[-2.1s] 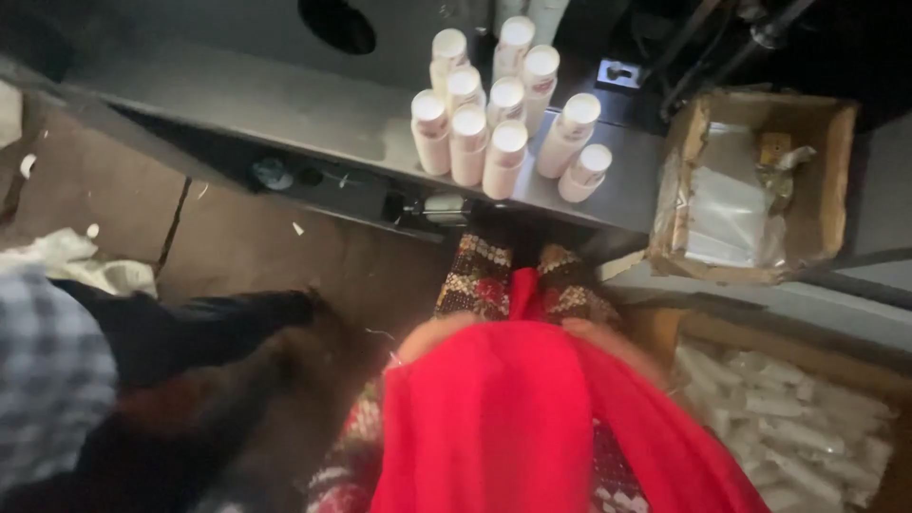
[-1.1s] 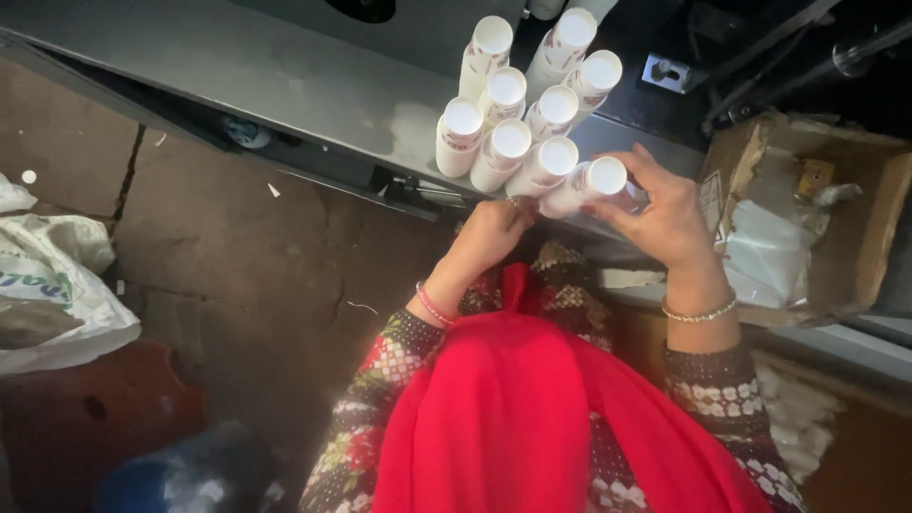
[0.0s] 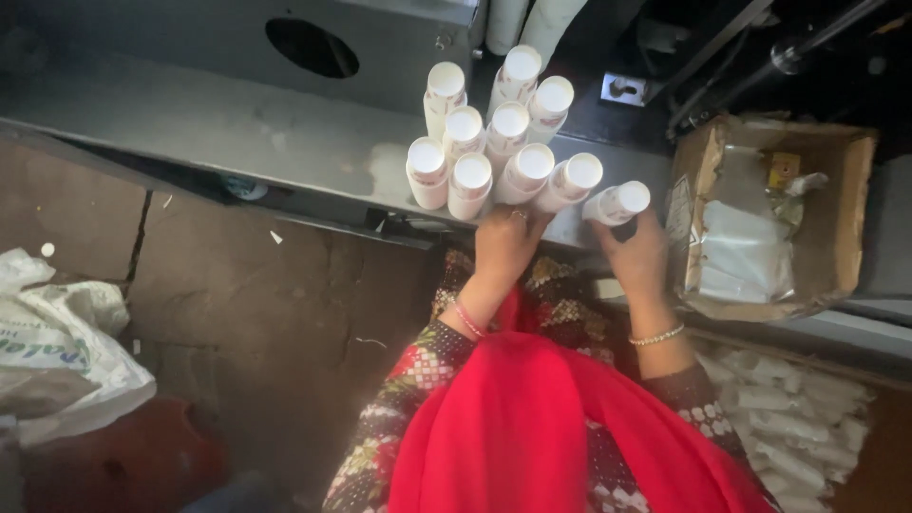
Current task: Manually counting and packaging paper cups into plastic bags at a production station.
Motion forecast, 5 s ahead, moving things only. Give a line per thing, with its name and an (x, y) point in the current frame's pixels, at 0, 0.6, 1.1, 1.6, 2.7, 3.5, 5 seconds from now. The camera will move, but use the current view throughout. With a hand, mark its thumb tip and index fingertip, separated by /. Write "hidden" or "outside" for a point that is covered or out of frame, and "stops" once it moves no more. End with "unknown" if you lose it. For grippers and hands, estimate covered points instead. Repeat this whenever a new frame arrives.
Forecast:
stack of paper cups: (566, 185) (611, 128) stops
short stack of paper cups: (616, 204) (753, 148) stops
stack of paper cups: (523, 175) (500, 189) stops
tall stack of paper cups: hidden hidden hidden hidden (597, 195) (601, 167) (613, 215)
left hand: (548, 216)/(530, 223) (553, 204)/(539, 208) (480, 213)/(473, 215) (470, 113)/(470, 112) (540, 246)/(520, 211) (507, 228)/(504, 234) (559, 241)/(551, 233)
right hand: (590, 221)/(624, 200) outside unknown

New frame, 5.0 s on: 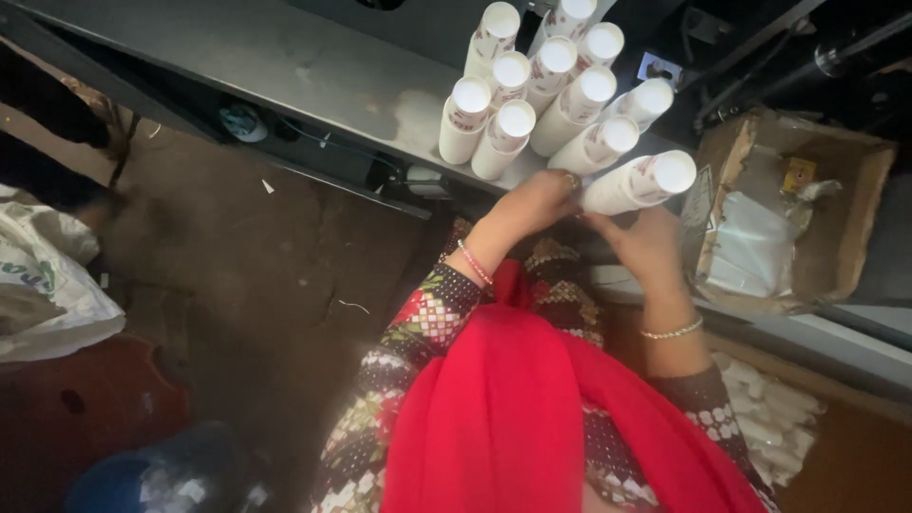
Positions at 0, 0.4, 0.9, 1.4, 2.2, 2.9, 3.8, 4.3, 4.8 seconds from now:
short stack of paper cups: (785, 93) (785, 93) (785, 93) (785, 93) (785, 93) (548, 168) (567, 78) stops
tall stack of paper cups: (637, 184) (644, 179) (569, 151) (576, 143) (573, 107) stops
left hand: (577, 204)/(571, 195) (603, 220)/(593, 185) (529, 194)/(515, 187) (537, 174)/(533, 189) (555, 192)/(549, 193) (510, 211)/(505, 209) (494, 199)/(488, 199) (483, 199)/(474, 202) (491, 195)/(486, 195)
right hand: (586, 217)/(615, 188) (632, 196)/(668, 150) (559, 169)/(579, 123) (564, 165)/(577, 118) (704, 192)/(758, 160) (540, 201)/(553, 167) unknown

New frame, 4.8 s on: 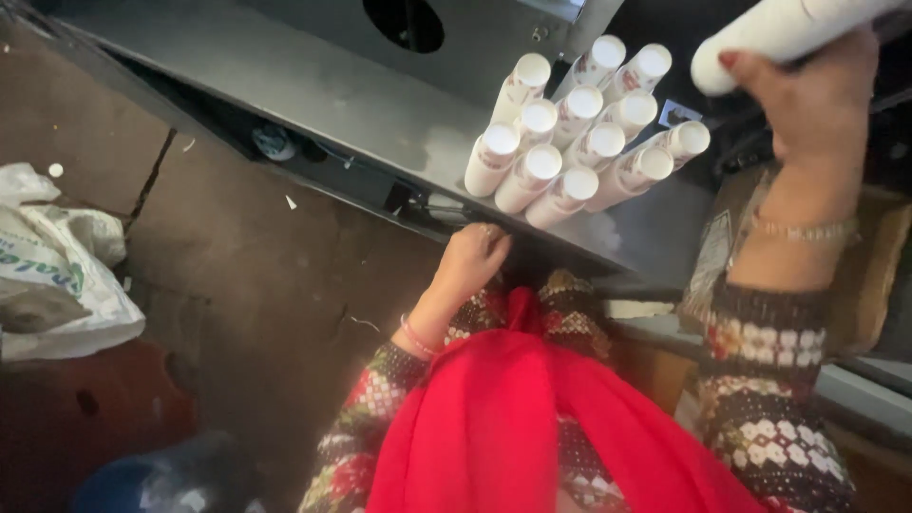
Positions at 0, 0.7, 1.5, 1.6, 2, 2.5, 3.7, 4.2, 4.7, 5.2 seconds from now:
tall stack of paper cups: (791, 31) (683, 161) (705, 135) (761, 155) (663, 225) (669, 226) (586, 201) (576, 205) (578, 211) (601, 268)
stack of paper cups: hidden hidden hidden (568, 219) (611, 191) stops
short stack of paper cups: hidden hidden hidden hidden hidden hidden (680, 196) (704, 247) stops
left hand: (509, 239)/(504, 238) (566, 214)/(563, 231) (567, 211)/(565, 236) (564, 218)/(558, 240) (565, 227)/(566, 227) (577, 227)/(573, 229) (568, 223)/(558, 249) (537, 232)/(537, 231) (569, 247)/(552, 216) (592, 296)/(575, 264)
right hand: (717, 69)/(754, 33) (585, 212)/(612, 165) (595, 205)/(617, 168) (626, 210)/(655, 176) (617, 261)/(645, 233) (648, 246)/(697, 203) (633, 214)/(681, 175) (675, 245)/(714, 229) (556, 247)/(575, 215) (614, 289)/(620, 242)

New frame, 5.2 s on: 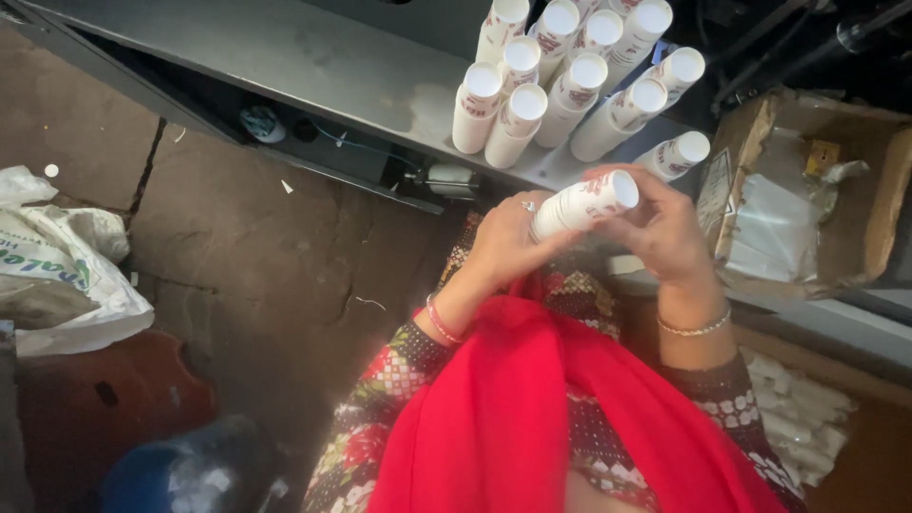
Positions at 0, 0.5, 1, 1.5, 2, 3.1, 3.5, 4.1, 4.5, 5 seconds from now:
tall stack of paper cups: (581, 205) (591, 216) (610, 210) (617, 211) (615, 216) (646, 216) (661, 215) (671, 217) (696, 207) (578, 162)
left hand: (575, 236)/(557, 208) (580, 248)/(554, 206) (573, 250)/(562, 196) (575, 253)/(560, 194) (575, 256)/(565, 198) (582, 256)/(566, 200) (567, 247)/(565, 199) (572, 254)/(569, 199) (576, 255)/(569, 198) (536, 203)/(536, 188)
right hand: (595, 224)/(598, 176) (596, 238)/(612, 191) (621, 234)/(629, 183) (616, 240)/(636, 184) (603, 246)/(617, 196) (614, 245)/(639, 189) (623, 240)/(657, 193) (630, 245)/(659, 192) (633, 233)/(673, 187) (560, 187)/(572, 153)

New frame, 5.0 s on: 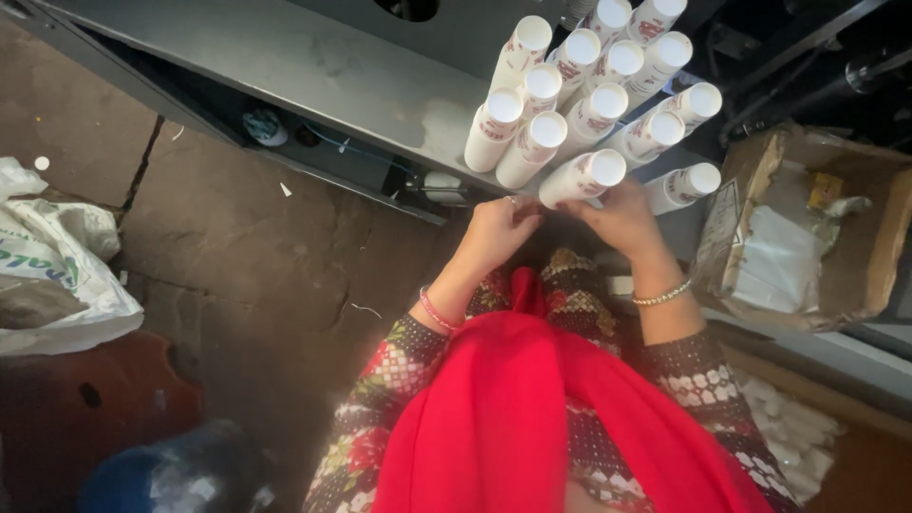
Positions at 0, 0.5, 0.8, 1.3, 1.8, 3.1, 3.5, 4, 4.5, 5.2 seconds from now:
tall stack of paper cups: (580, 178) (568, 169) (559, 164) (561, 162) (570, 162) stops
tall stack of paper cups: hidden hidden hidden hidden outside (847, 89) (721, 195) (669, 191) (669, 181) (609, 189)
left hand: (539, 218)/(539, 203) (534, 209)/(539, 201) (544, 201)/(548, 195) (541, 203)/(543, 198) (498, 216)/(501, 210) (537, 238)/(542, 239) (649, 244)/(644, 212) (592, 227)/(584, 197) (596, 212)/(584, 226) (599, 216)/(579, 233)
right hand: (563, 203)/(576, 171) (595, 190)/(611, 152) (577, 168)/(583, 155) (587, 158)/(589, 143) outside (749, 144)/(792, 91) (688, 244)/(692, 194) (638, 218)/(677, 166) (632, 212)/(668, 159) (689, 198)/(736, 161)

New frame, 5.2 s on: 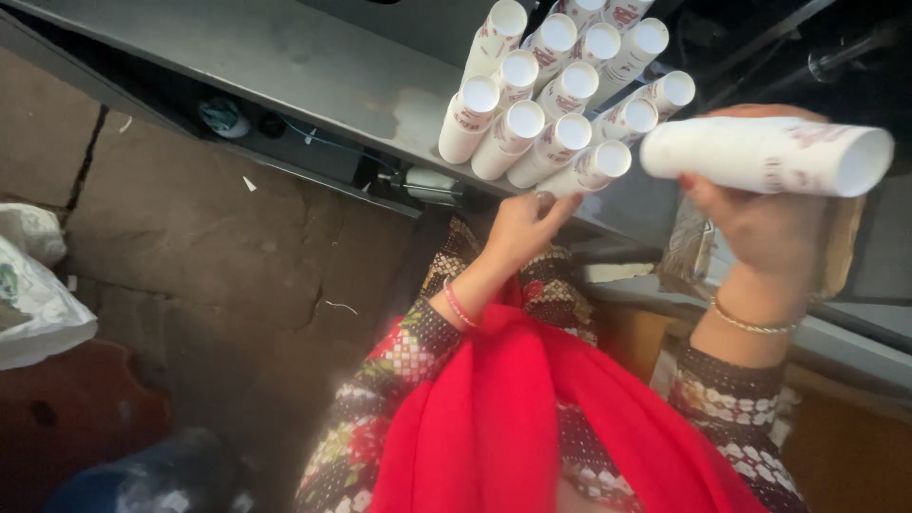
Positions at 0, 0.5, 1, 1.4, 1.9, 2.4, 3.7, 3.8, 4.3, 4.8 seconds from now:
tall stack of paper cups: (584, 171) (576, 166) (576, 166) (576, 166) (576, 166) (576, 166) (564, 296) (566, 294) (723, 365) hidden
clear plastic bag: hidden hidden (738, 223) (682, 257) (610, 254) (588, 281) (574, 285) (589, 279) (730, 362) hidden
left hand: (575, 198)/(556, 216) (536, 217)/(528, 225) (538, 227)/(532, 232) (582, 212)/(586, 211) (587, 254)/(594, 229) (585, 273)/(584, 260) (576, 221)/(591, 214) (594, 269)/(601, 236) (550, 226)/(554, 228) (545, 218)/(543, 224)
right hand: (663, 176)/(708, 137) (699, 170)/(715, 156) (761, 181)/(765, 172) (736, 251)/(722, 244) (597, 272)/(586, 263) (593, 246)/(595, 251) (592, 233)/(603, 222) (640, 200)/(656, 193) (712, 325)/(719, 320) (741, 194)/(743, 183)

